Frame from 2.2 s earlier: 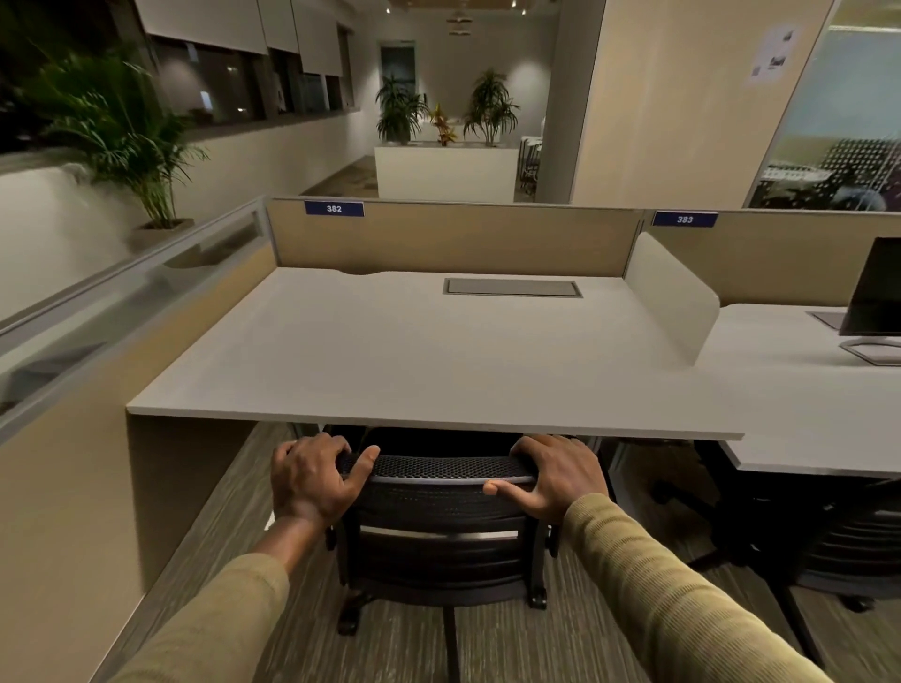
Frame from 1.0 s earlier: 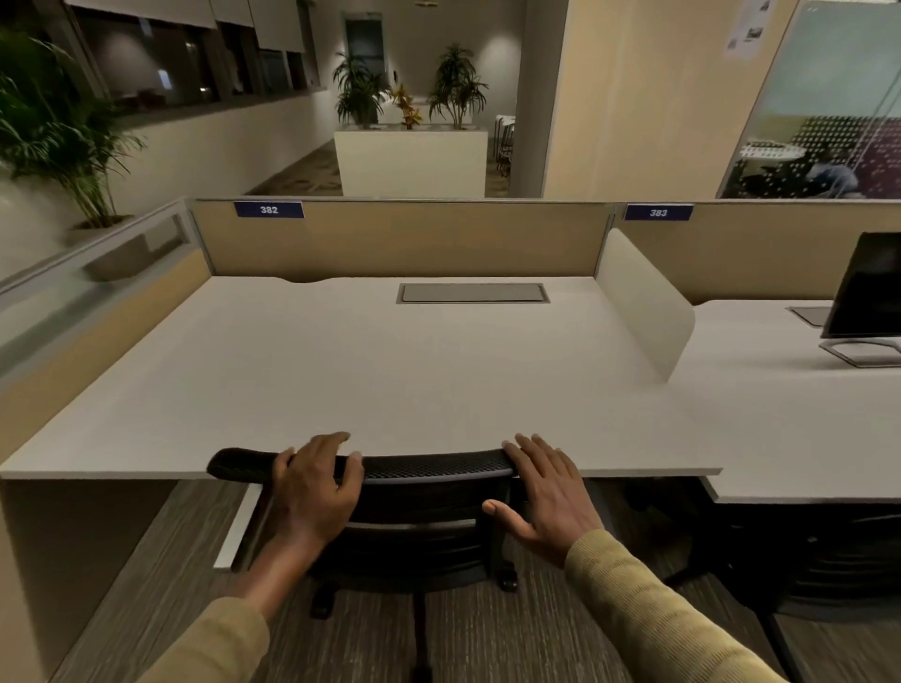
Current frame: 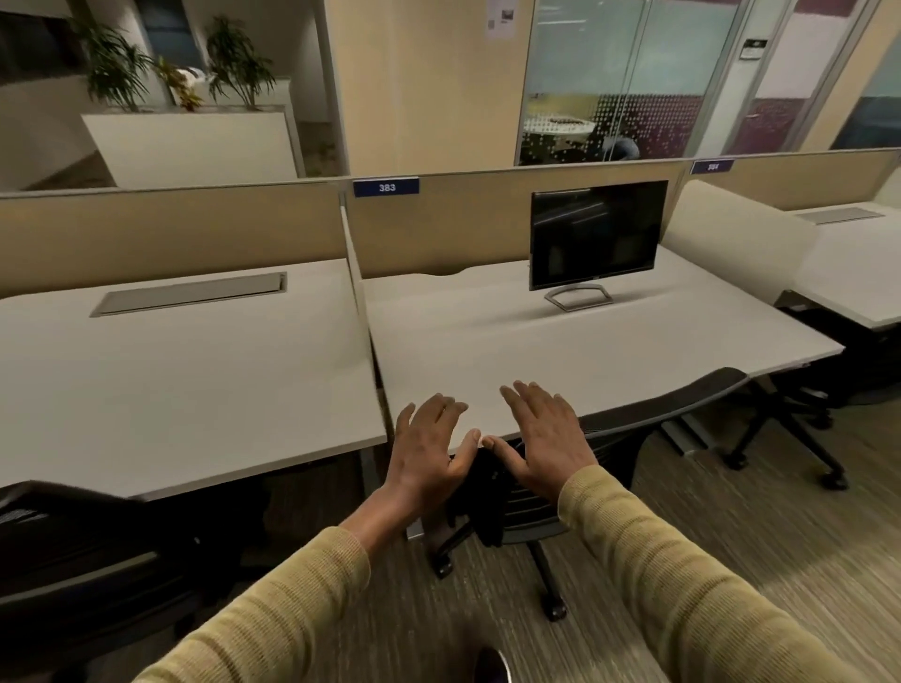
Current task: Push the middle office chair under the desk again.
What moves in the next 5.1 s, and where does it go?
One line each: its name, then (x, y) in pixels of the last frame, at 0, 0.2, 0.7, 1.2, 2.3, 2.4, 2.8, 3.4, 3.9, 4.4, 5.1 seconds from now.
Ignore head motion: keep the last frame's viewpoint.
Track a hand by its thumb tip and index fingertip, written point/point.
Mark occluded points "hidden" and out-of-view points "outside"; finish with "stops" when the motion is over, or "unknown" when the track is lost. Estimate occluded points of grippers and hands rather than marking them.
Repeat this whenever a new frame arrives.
black office chair: (549, 493) (549, 493) (549, 493) (551, 492) (683, 580) (692, 581) (716, 576) (719, 545) (683, 471) (662, 443) (768, 403)
left hand: (478, 427)/(469, 404) (518, 392)/(507, 377) (593, 359)/(577, 358) (595, 403)/(559, 428) (860, 550)/(822, 591) (875, 548)/(833, 589) outside/(854, 572) outside/(833, 514) (808, 421)/(755, 423) (757, 386)/(709, 388) (866, 334)/(812, 340)
right hand: (492, 434)/(508, 382) (545, 402)/(549, 362) (611, 363)/(600, 349) (664, 392)/(673, 405) outside outside outside outside (864, 415)/(826, 389) (807, 380)/(782, 359) outside/(856, 323)

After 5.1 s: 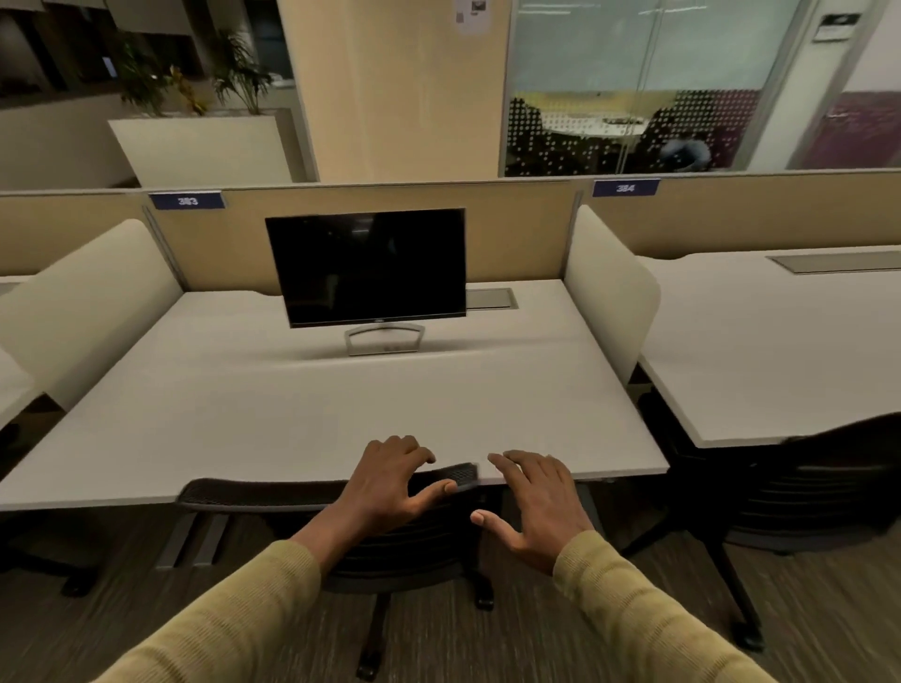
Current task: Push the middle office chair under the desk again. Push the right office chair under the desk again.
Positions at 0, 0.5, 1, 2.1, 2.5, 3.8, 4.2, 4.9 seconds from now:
black office chair: (802, 493) (802, 493) (802, 493) (805, 506) (852, 544) outside outside outside
left hand: (454, 479)/(434, 464) (783, 507)/(719, 484) outside/(877, 411) outside outside outside outside outside
right hand: (476, 509)/(492, 453) (787, 521)/(772, 459) outside outside outside outside outside outside

